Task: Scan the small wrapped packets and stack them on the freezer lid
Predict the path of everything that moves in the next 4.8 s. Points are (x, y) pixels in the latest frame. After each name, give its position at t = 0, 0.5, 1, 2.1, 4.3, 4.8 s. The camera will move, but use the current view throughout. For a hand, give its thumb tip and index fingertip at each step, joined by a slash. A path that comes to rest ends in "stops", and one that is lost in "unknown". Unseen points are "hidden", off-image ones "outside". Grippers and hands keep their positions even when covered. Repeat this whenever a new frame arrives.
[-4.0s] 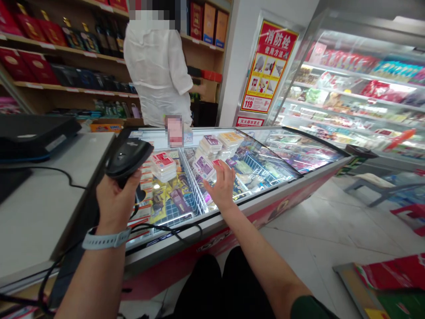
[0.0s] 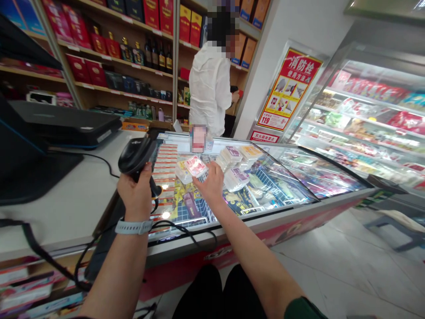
black handheld barcode scanner: (137, 158) (155, 161) (173, 163) (196, 180) hidden hidden
red-label wrapped packet: (195, 166) (215, 173) (220, 172) (219, 172) (239, 173) (239, 173)
yellow-label wrapped packet: (183, 168) (183, 168) (183, 168) (183, 168) (187, 167) (197, 169)
right hand: (195, 177)/(205, 165) (216, 186)/(225, 174) (221, 184)/(230, 174) (221, 185)/(229, 175) (183, 175)/(196, 169) (197, 180)/(206, 168)

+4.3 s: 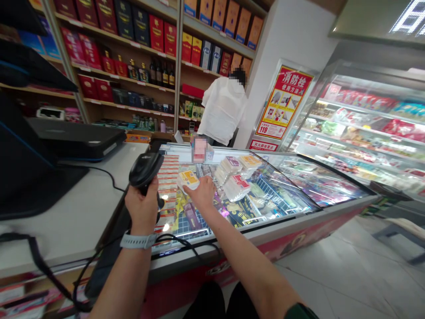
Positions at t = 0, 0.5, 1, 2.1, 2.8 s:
black handheld barcode scanner: hidden hidden (160, 171) (196, 188) (197, 190)
yellow-label wrapped packet: (189, 178) (199, 180) (223, 186) stops
right hand: (185, 186)/(197, 180) (199, 190)/(207, 179) (222, 198)/(230, 187) stops

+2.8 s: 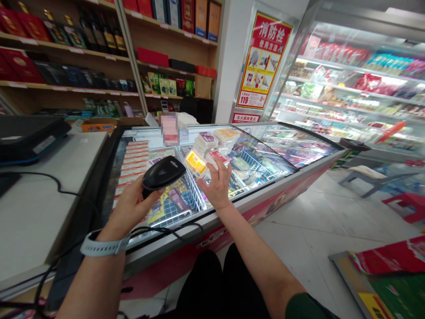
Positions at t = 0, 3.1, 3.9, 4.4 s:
black handheld barcode scanner: (163, 175) (106, 163) (157, 172) (165, 178)
yellow-label wrapped packet: (195, 162) (221, 156) stops
purple-label wrapped packet: (157, 159) (199, 163) (205, 163) (202, 164)
left hand: (164, 188)/(163, 179) (122, 173)/(115, 167) (159, 189)/(154, 177) (165, 193)/(163, 180)
right hand: (199, 176)/(206, 165) (202, 176)/(211, 164) (209, 175)/(217, 163) (206, 175)/(214, 164)

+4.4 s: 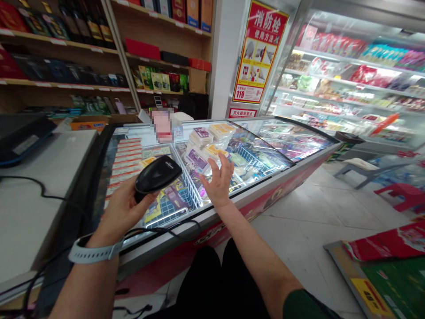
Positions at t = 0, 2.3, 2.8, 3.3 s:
black handheld barcode scanner: (157, 176) (59, 167) (78, 167) (95, 166)
purple-label wrapped packet: (197, 160) (216, 150) stops
yellow-label wrapped packet: (149, 163) (149, 165) (165, 166) (186, 162)
left hand: (158, 192)/(155, 179) (89, 174)/(79, 170) unknown
right hand: (201, 172)/(209, 160) (148, 176)/(165, 162) (170, 178)/(176, 162) (192, 175)/(198, 162)

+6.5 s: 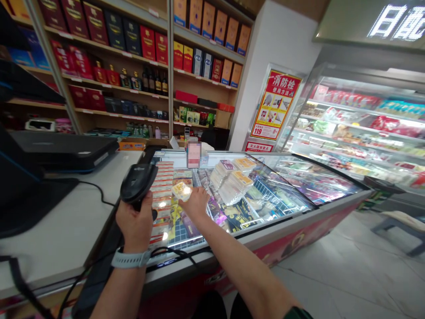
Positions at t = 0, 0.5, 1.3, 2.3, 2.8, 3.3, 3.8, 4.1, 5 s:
black handheld barcode scanner: hidden (157, 183) (186, 196) (191, 201) (192, 200) (187, 196) (200, 214) (290, 314) (357, 257)
yellow-label wrapped packet: (182, 191) (212, 190) (219, 190) (217, 190) (218, 189) (243, 176) stops
right hand: (180, 200)/(192, 191) (216, 202)/(223, 189) (221, 201)/(230, 190) (220, 201)/(228, 190) (219, 202)/(228, 191) (241, 184)/(253, 178) (219, 289)/(208, 250) outside/(271, 295) (352, 266)/(340, 276)

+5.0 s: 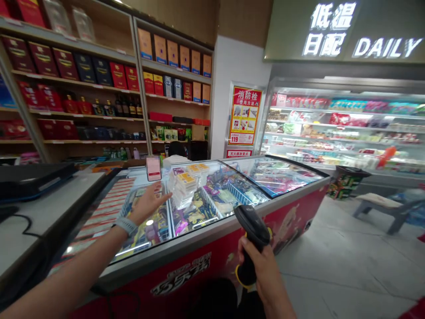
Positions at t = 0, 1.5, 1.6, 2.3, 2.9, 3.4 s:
black handheld barcode scanner: (252, 229) (196, 195) (194, 193) (169, 201) (144, 205) (143, 205)
yellow-label wrapped packet: (197, 168) (198, 166) (198, 167) (150, 189) (146, 193) (145, 192)
right hand: (241, 236)/(241, 250) (184, 200)/(189, 204) (182, 199)/(186, 202) (158, 209)/(164, 213) (131, 215)/(141, 215) (132, 214)/(140, 215)

